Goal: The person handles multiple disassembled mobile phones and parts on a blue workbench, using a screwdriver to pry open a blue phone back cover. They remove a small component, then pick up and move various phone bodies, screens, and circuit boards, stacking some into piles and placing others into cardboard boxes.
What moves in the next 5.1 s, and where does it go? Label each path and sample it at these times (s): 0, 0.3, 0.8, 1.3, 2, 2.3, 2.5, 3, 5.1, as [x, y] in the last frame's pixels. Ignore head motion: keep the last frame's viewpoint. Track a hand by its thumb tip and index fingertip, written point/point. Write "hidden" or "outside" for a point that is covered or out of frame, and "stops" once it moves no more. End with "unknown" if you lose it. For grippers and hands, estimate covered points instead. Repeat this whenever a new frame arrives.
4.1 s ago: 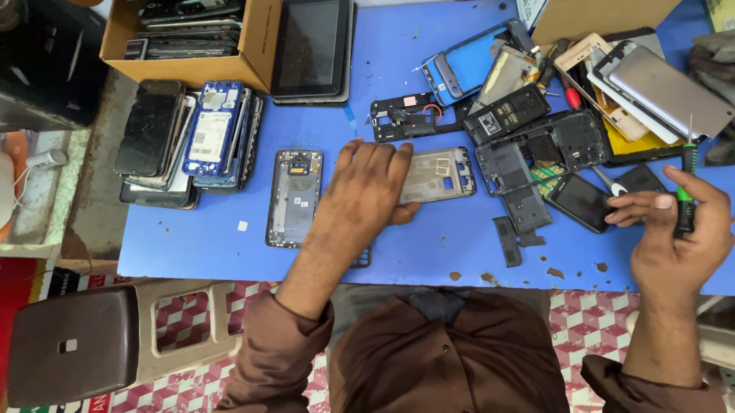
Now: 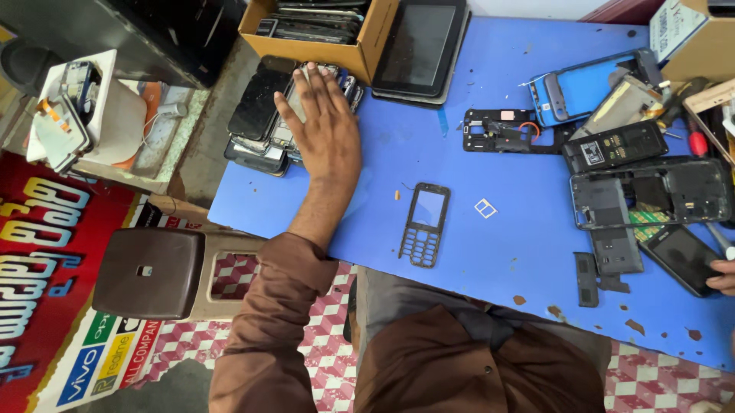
beige metal phone midframe: [294, 112] [295, 105] [316, 103] [316, 103] [316, 103] [316, 103] hidden hidden hidden
black phone housing: [649, 194] [649, 194] [649, 194] [658, 190] [362, 108] [304, 89] [297, 100] [317, 96] hidden
black and silver phone midframe: [513, 132] [513, 132] [513, 132] [513, 132] [513, 132] [513, 132] [513, 132] [513, 132] [292, 102]
left hand: [344, 110]/[321, 71] [336, 95]/[321, 65] [470, 162]/[457, 109] [639, 246]/[661, 172] [333, 160]/[348, 147] [291, 123]/[283, 98] [308, 132]/[295, 107] [361, 159]/[330, 118] [267, 124]/[264, 105]

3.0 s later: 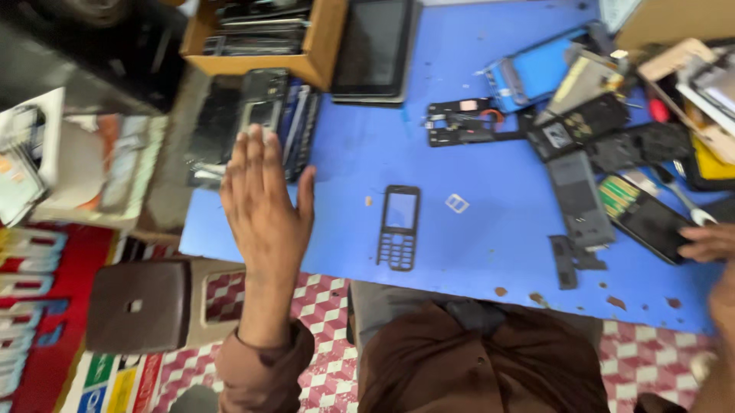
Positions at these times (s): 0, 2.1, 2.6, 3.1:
black and silver phone midframe: [473, 123] [247, 119] [252, 119] [256, 113]
left hand: [316, 169]/[278, 133] [218, 146]/[213, 127] [270, 157]/[243, 133] [272, 144]/[225, 122]

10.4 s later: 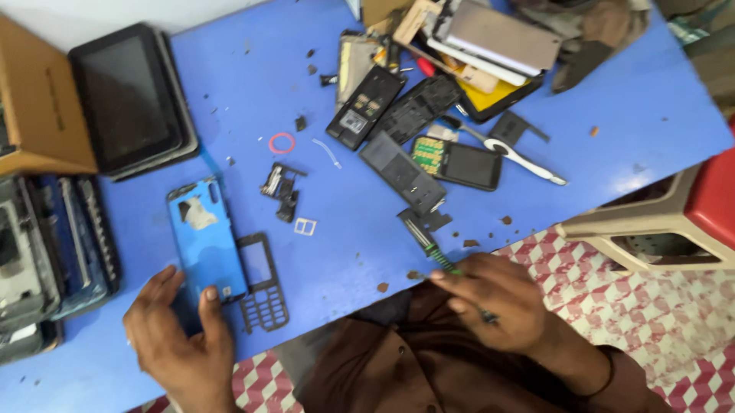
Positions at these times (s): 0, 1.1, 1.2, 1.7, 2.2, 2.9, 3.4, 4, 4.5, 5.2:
green and black screwdriver: [443, 264] [345, 238] stops
small black speaker strip: [416, 229] [425, 236] [426, 234] [442, 226] [426, 248] [423, 277] [441, 271] [563, 99] [546, 128] [533, 125]
black board cover with white patch: [434, 218] [434, 218] [434, 218] [434, 218] [434, 218] [430, 239] [428, 253] [527, 133] stops
left hand: [209, 287]/[183, 287] [219, 285]/[189, 286] [218, 282]/[191, 287] [216, 288]/[192, 287] [210, 288]/[187, 292] [208, 297]/[187, 296] [209, 295]/[183, 292] [213, 282]/[190, 286] [213, 282]/[190, 286] [218, 275]/[191, 272]
right hand: [447, 301]/[440, 272] [436, 261]/[438, 227] [428, 265]/[433, 228] [453, 243]/[449, 216] [437, 262]/[437, 239] [445, 284]/[437, 259] [454, 286]/[452, 269] [567, 119]/[573, 102] [538, 149]/[544, 109] [544, 137]/[539, 106]

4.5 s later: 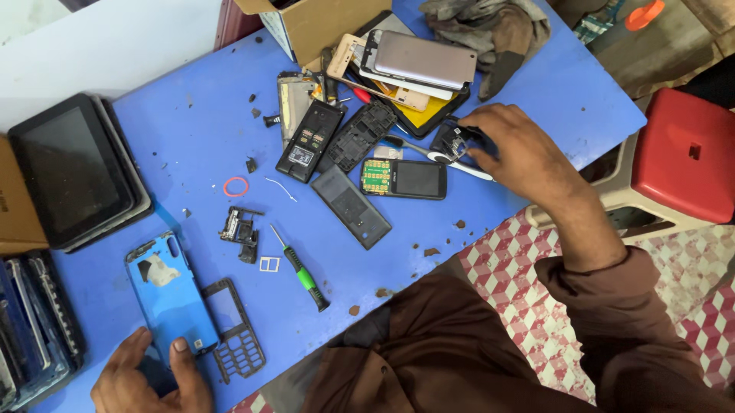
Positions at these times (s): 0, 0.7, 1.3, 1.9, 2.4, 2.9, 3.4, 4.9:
small black speaker strip: [473, 135] [461, 136] [503, 125] [526, 125] [523, 123] hidden hidden hidden
black board cover with white patch: [452, 141] [451, 142] [494, 136] [516, 150] [505, 155] [510, 156] [505, 130] hidden
black plastic shield plate: [446, 133] [445, 144] [478, 132] [496, 128] [494, 125] [507, 129] [500, 112] hidden
left hand: [179, 343]/[154, 352] [182, 335]/[152, 337] [183, 337]/[151, 340] [181, 341]/[154, 349] [181, 337]/[149, 337] [188, 337]/[158, 341] [185, 336]/[152, 339] [183, 339]/[147, 336]
right hand: [468, 156]/[464, 120] [471, 144]/[459, 119] [501, 145]/[492, 109] [529, 149]/[521, 105] [529, 148]/[515, 104] [504, 158]/[513, 106] [510, 129]/[514, 109] unknown

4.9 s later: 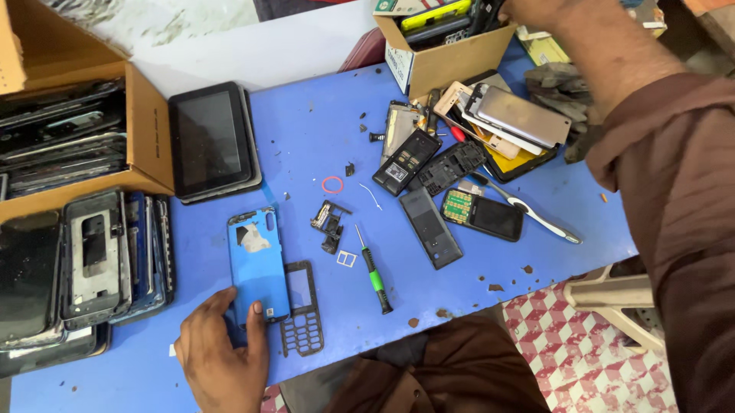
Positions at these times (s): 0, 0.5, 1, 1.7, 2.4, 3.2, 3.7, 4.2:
silver-mauve phone body: [523, 117] [523, 117] [523, 117] [506, 85] [509, 101] [515, 104] [478, 101] [479, 104]
white phone panel: [505, 135] [505, 135] [505, 135] [505, 135] [503, 127] [507, 120] [468, 117] [467, 119]

